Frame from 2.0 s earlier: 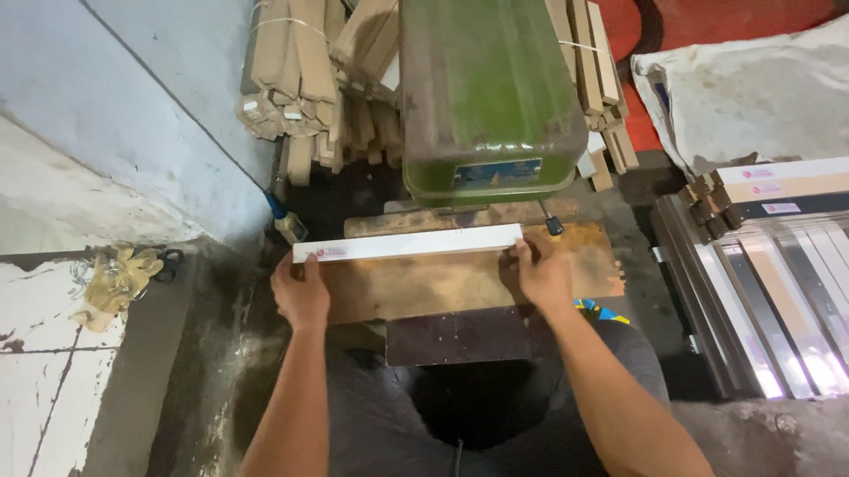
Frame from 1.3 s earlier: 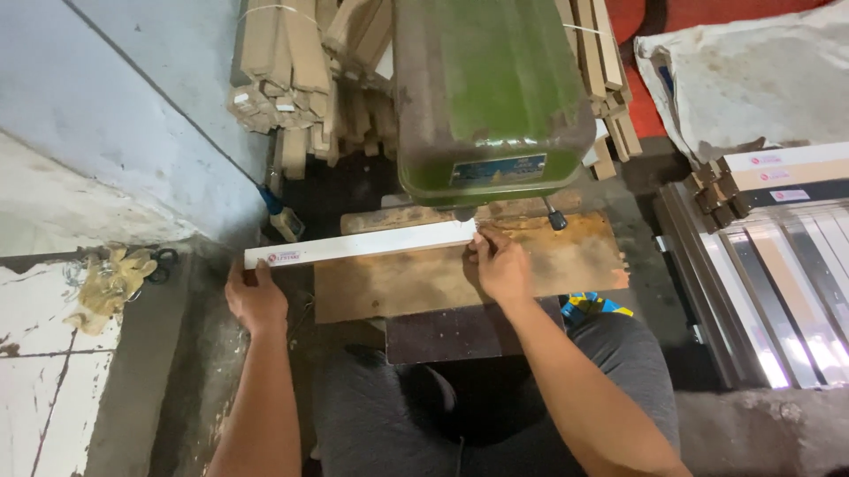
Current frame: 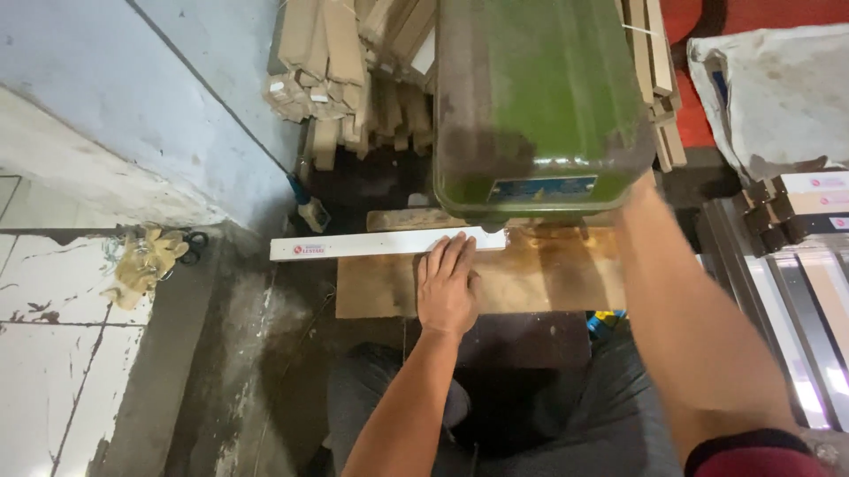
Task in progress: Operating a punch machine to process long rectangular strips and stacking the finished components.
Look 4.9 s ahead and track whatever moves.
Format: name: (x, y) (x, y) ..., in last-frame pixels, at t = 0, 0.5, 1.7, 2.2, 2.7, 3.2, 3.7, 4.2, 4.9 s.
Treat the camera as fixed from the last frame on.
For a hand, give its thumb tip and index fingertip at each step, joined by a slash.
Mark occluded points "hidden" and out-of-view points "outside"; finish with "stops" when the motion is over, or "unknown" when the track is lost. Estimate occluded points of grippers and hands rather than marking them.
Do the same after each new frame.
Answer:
white-faced wooden strip with label: (387, 244) (386, 245) (385, 244) (386, 242) (386, 241) (386, 242) (398, 248) (471, 270) (575, 242)
machine feed lever with black knobs: (610, 193) (640, 142) (620, 210) (655, 155) (616, 201) (591, 230) stops
left hand: (469, 270)/(472, 239) (470, 271)/(472, 238) (473, 272)/(476, 238) (474, 272)/(474, 237) (472, 267)/(474, 236) (416, 248)/(413, 230) (308, 248)/(276, 249) (382, 268)/(340, 263) (483, 250)/(466, 229)
right hand: (558, 95)/(550, 107) (655, 129)/(641, 105) (627, 233)/(619, 217) (649, 147)/(654, 138) (600, 165)/(595, 172) (528, 249)/(525, 247) (520, 253)/(520, 249) (599, 272)/(597, 269) (705, 247)/(715, 242)

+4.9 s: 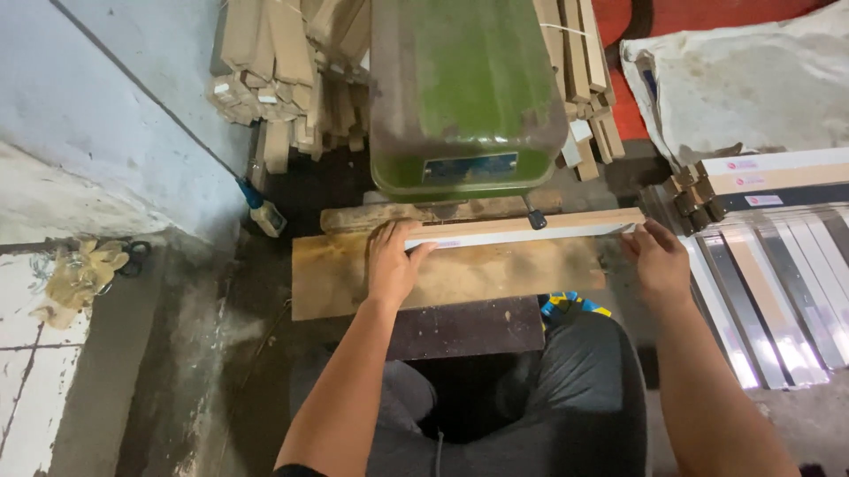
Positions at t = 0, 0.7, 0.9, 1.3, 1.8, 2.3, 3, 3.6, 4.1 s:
white-faced wooden strip with label: (523, 229) (520, 228) (516, 227) (517, 227) (524, 226) (518, 218) (520, 218) (518, 216) (464, 249)
machine feed lever with black knobs: (536, 217) (528, 217) (531, 207) (534, 211) (539, 217) (539, 217) (556, 202) (536, 215) (536, 215)
left hand: (436, 242)/(419, 222) (433, 241)/(420, 222) (431, 240)/(421, 220) (427, 240)/(420, 221) (427, 238)/(421, 220) (424, 237)/(421, 218) (425, 236)/(422, 221) (424, 233)/(425, 218) (362, 264)/(359, 249)
right hand: (637, 227)/(646, 222) (531, 222)/(533, 213) (524, 211)/(530, 211) (535, 201)/(525, 207) (523, 244)/(524, 239) (521, 234)/(520, 227) (514, 202)/(513, 203) (610, 224)/(616, 188) (562, 254)/(558, 238)

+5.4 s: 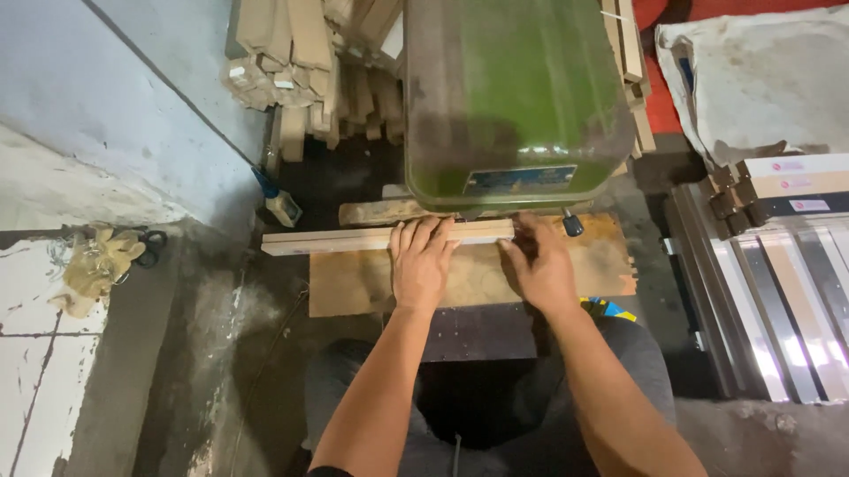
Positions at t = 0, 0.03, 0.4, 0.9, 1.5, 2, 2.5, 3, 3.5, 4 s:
white-faced wooden strip with label: (387, 238) (389, 239) (386, 239) (388, 238) (388, 235) (390, 234) (388, 233) (384, 235) (510, 331) outside
machine feed lever with black knobs: (572, 224) (572, 224) (567, 224) (592, 208) (572, 227) (571, 214) (557, 217) (572, 228) stops
left hand: (456, 238)/(449, 221) (456, 239)/(449, 221) (457, 238)/(449, 222) (454, 239)/(452, 219) (456, 237)/(456, 217) (455, 237)/(455, 221) (457, 237)/(455, 218) (400, 236)/(397, 217) (514, 347)/(521, 326) outside
right hand: (501, 246)/(519, 221) (504, 245)/(522, 223) (574, 227)/(564, 231) (563, 206)/(574, 227) (583, 226)/(572, 239) (553, 199)/(555, 214) (576, 227)/(563, 230) (663, 356)/(637, 329) outside outside

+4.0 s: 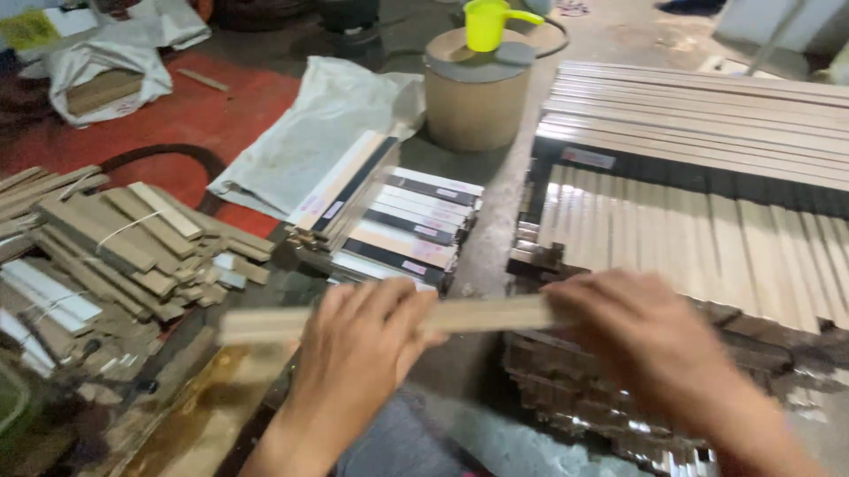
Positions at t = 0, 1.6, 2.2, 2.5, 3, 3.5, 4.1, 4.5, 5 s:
white-faced wooden strip with label: (431, 318) (651, 185) (651, 185) hidden hidden hidden hidden hidden hidden
black-faced wooden strip with label: (356, 186) (356, 186) (356, 186) (356, 186) (366, 185) (373, 210) (324, 364) (250, 432) (196, 438)
left hand: (436, 336)/(431, 298) (488, 217)/(477, 200) (353, 302)/(347, 294) (339, 285)/(333, 279) (311, 277)/(307, 273) (299, 282)/(307, 286) outside outside outside

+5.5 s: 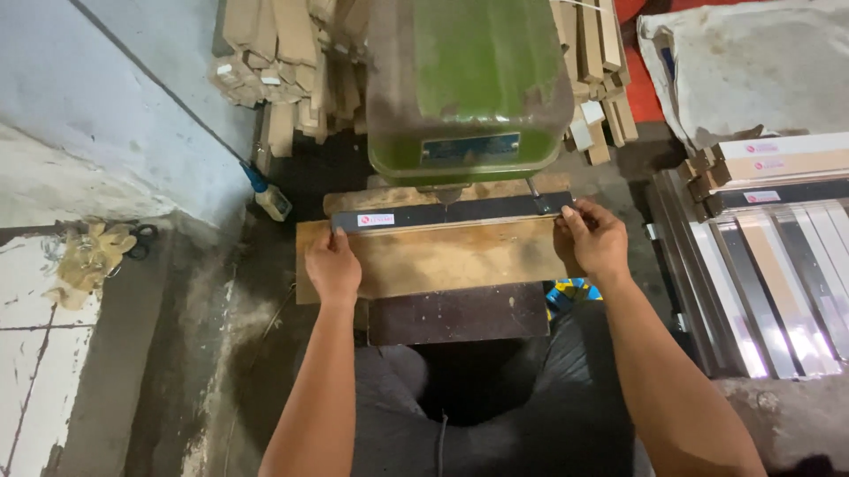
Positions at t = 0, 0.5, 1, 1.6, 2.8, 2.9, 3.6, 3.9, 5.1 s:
machine feed lever with black knobs: (540, 203) (540, 203) (540, 203) (540, 203) (533, 201) (528, 199) (578, 142) (570, 119) (568, 164)
left hand: (337, 234)/(334, 233) (337, 230)/(332, 227) (336, 227)/(333, 224) (334, 231)/(328, 225) (431, 230)/(427, 215) (431, 230)/(429, 214) (427, 225)/(426, 211) (413, 231)/(427, 213) (426, 230)/(427, 215)
right hand: (565, 213)/(575, 209) (572, 211)/(576, 205) (575, 210)/(576, 206) (572, 212)/(573, 206) (542, 206)/(535, 235) (530, 199)/(530, 232) (523, 80)/(518, 64) (562, 96)/(554, 69) (567, 173)/(566, 159)

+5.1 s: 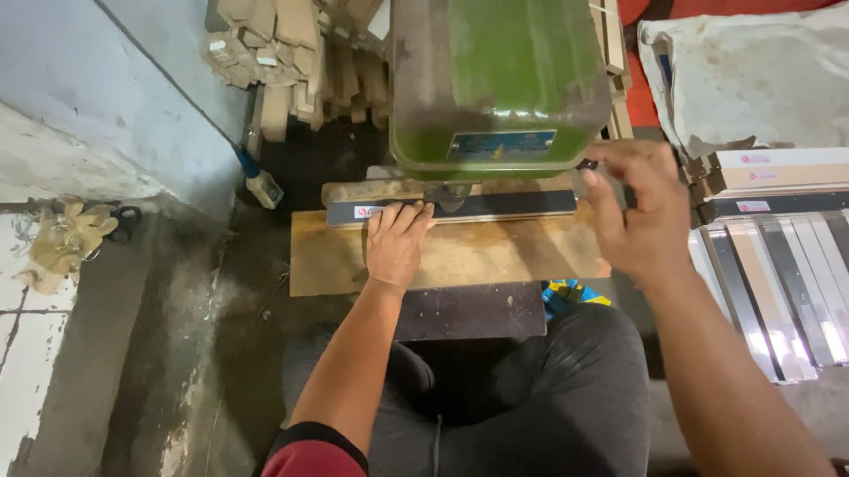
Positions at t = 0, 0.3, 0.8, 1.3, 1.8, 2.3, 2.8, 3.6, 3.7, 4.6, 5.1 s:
black-faced wooden strip with label: (451, 208) (454, 208) (455, 207) (453, 209) (454, 207) (476, 211) (503, 206) (514, 203) (503, 207) stops
machine feed lever with black knobs: (589, 164) (608, 117) (604, 71) (567, 174) (551, 200) (551, 200) (551, 200) (551, 200) (551, 200) (589, 147) (595, 139)
left hand: (429, 224)/(430, 209) (421, 224)/(431, 208) (421, 227)/(431, 206) (428, 222)/(429, 209) (357, 213)/(334, 205) (352, 221)/(353, 224) (379, 214)/(394, 221) (404, 220)/(392, 201) (431, 231)/(421, 208) (434, 240)/(433, 214) (437, 239)/(436, 214)
right hand: (588, 173)/(588, 159) (608, 121)/(611, 104) (601, 51)/(590, 45) (556, 173)/(553, 195) (578, 213)/(577, 213) (596, 209)/(596, 211) (627, 206)/(616, 214) (616, 192)/(609, 196) (591, 198)/(579, 199) (563, 45)/(550, 50) (602, 160)/(598, 130)

